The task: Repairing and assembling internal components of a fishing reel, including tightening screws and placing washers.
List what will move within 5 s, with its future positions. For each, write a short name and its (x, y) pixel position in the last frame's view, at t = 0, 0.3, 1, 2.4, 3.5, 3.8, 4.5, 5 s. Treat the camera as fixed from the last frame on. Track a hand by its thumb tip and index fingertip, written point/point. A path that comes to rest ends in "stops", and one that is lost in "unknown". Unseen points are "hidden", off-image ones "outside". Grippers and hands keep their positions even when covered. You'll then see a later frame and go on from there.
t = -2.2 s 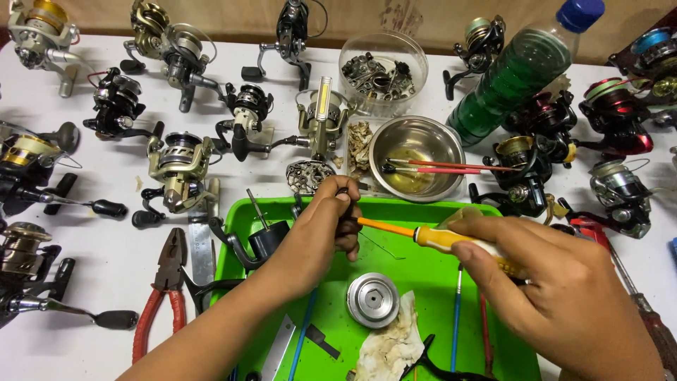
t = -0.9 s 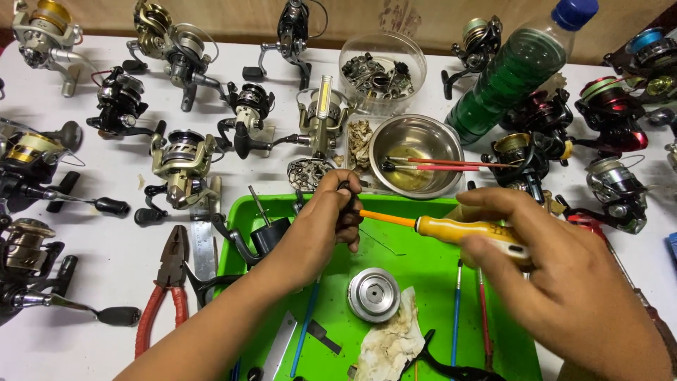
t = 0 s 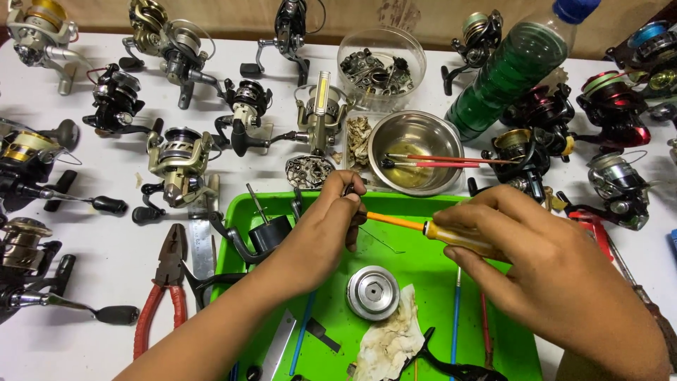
orange and yellow screwdriver: (440, 232) (438, 234) (455, 238) (540, 309) (535, 281) stops
round black reel part: (350, 194) (352, 195) (351, 195) (349, 197) (361, 201) (366, 205) (356, 198) (356, 199)
left hand: (349, 198)/(365, 196) (352, 199)/(367, 198) (351, 197)/(364, 197) (343, 192)/(366, 192) (361, 205)/(379, 200) (368, 212)/(381, 205) (358, 197)/(374, 198) (352, 196)/(377, 175)
right hand: (455, 252)/(441, 222) (449, 252)/(435, 221) (473, 256)/(452, 221) (537, 330)/(536, 284) (372, 222)/(373, 214) (376, 221)/(378, 222) (403, 229)/(416, 229) (399, 228)/(409, 240)

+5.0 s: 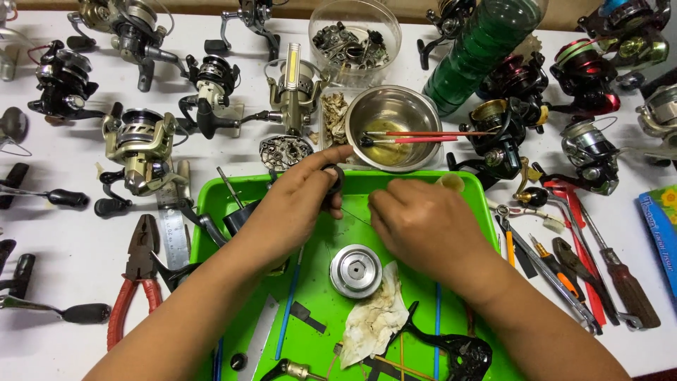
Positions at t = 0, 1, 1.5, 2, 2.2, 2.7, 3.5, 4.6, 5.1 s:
round black reel part: (333, 177) (360, 196) (355, 199) (359, 200) (360, 197) (359, 199) (353, 197) (357, 177) (356, 180)
flat dark washer: hidden hidden hidden hidden hidden hidden hidden (390, 175) (406, 169)
left hand: (329, 173)/(354, 151) (362, 204)/(371, 163) (373, 222)/(376, 173) (373, 221)/(375, 184) (372, 218)/(371, 184) (373, 221)/(373, 189) (369, 219)/(368, 167) (358, 184)/(372, 152) (351, 186)/(372, 152)
right hand: (379, 204)/(389, 215) (372, 192)/(372, 188) (371, 194)/(369, 194) (374, 198)/(374, 195) (377, 197)/(379, 194) (376, 199)/(375, 195) (373, 195)/(371, 192) (399, 181)/(392, 166) (423, 174)/(407, 156)

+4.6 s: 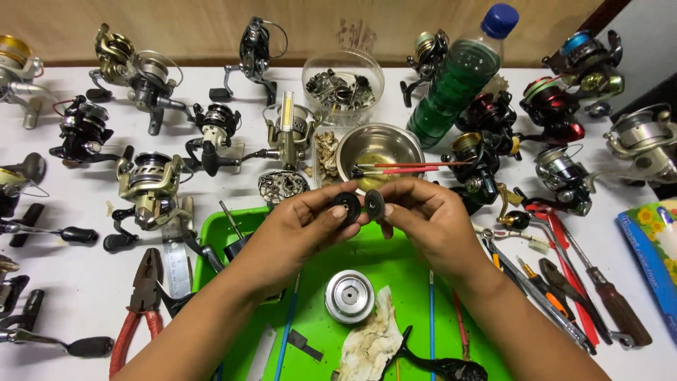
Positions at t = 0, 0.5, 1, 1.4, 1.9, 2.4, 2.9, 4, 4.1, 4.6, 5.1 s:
round black reel part: (345, 207) (344, 209) (347, 212) (350, 214) (352, 214) (354, 218) (355, 216) (354, 211) (352, 210) (351, 201) (350, 203)
flat dark washer: (374, 204) (389, 199) (379, 205) (375, 203) (366, 207) (358, 217) (359, 216) (359, 209) (358, 208) (362, 201) (360, 202)
left hand: (345, 214)/(358, 184) (339, 215)/(359, 184) (335, 212)/(358, 184) (338, 216)/(362, 187) (342, 216)/(364, 192) (346, 219)/(366, 198) (349, 222)/(364, 197) (355, 226)/(359, 193) (354, 228)/(357, 192) (348, 222)/(356, 186) (343, 217)/(355, 187)
right hand: (383, 210)/(376, 197) (403, 202)/(389, 187) (388, 205)/(381, 192) (385, 210)/(377, 192) (376, 212)/(369, 198) (362, 224)/(359, 211) (357, 232)/(360, 207) (367, 216)/(363, 204) (367, 215)/(370, 197) (376, 209)/(372, 186) (370, 204)/(368, 183)

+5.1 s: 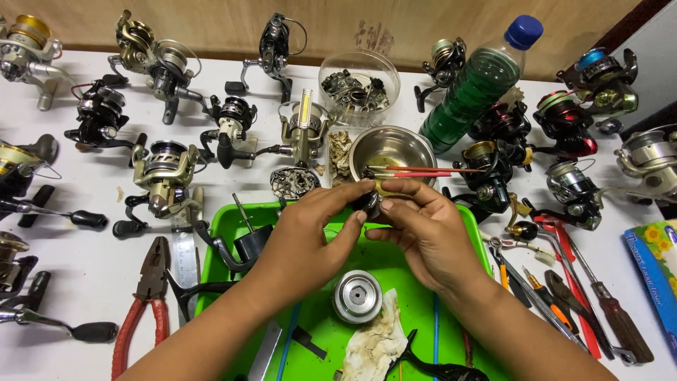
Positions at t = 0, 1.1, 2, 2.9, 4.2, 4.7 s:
round black reel part: (366, 203) (344, 209) (343, 262) (337, 260) stops
flat dark washer: (376, 203) (407, 194) (378, 231) (386, 193) (385, 197) (411, 234)
silver reel spool: (358, 296) (358, 296) (358, 296) (353, 299) outside outside
left hand: (360, 216)/(373, 188) (344, 212)/(352, 190) (337, 260)/(343, 259) (386, 194)/(392, 182) (384, 201)/(391, 187) (409, 243)/(423, 220)
right hand: (384, 205)/(383, 184) (416, 193)/(424, 171) (392, 231)/(382, 210) (357, 336)/(339, 268) outside/(304, 362) (416, 251)/(419, 228)

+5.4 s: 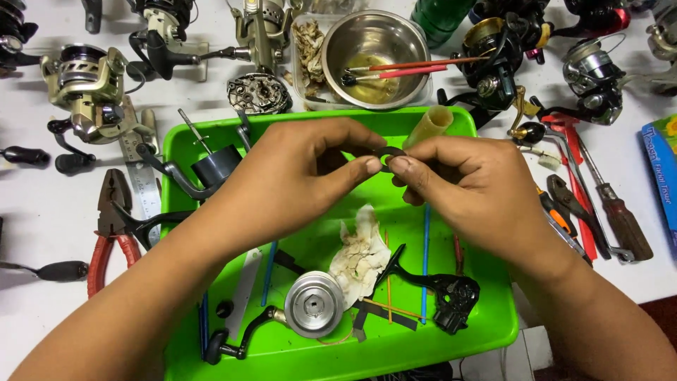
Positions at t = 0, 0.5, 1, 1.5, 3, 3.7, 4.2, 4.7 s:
flat dark washer: (389, 158) (371, 137) (323, 85) (295, 61) (263, 43) (232, 40) (234, 40) (286, 62)
left hand: (379, 167)/(383, 155) (362, 134)/(368, 135) (309, 86)/(314, 78) (278, 67)/(282, 55) (247, 50)/(253, 41) (212, 45)/(218, 32) (214, 45)/(219, 31) (268, 62)/(277, 54)
right hand: (397, 169)/(393, 169) (378, 314)/(377, 308) (373, 315)/(388, 316) (383, 328)/(406, 319) (412, 216)/(357, 181) (293, 159)/(283, 160) (288, 160)/(291, 162) (327, 165)/(319, 166)

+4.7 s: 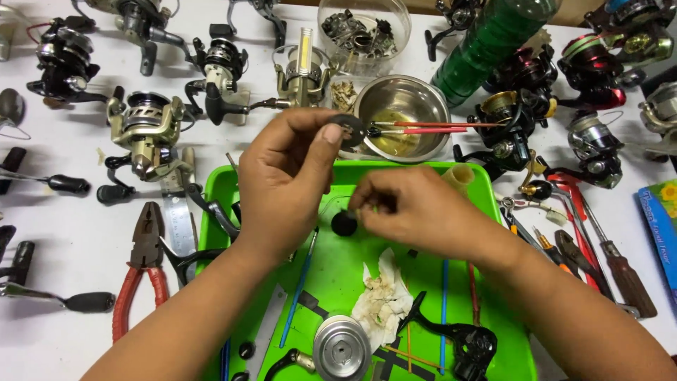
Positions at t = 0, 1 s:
flat dark washer: (346, 131) (377, 158)
left hand: (332, 131)/(337, 123) (366, 165)/(372, 145)
right hand: (361, 214)/(353, 214) (394, 168)/(395, 128)

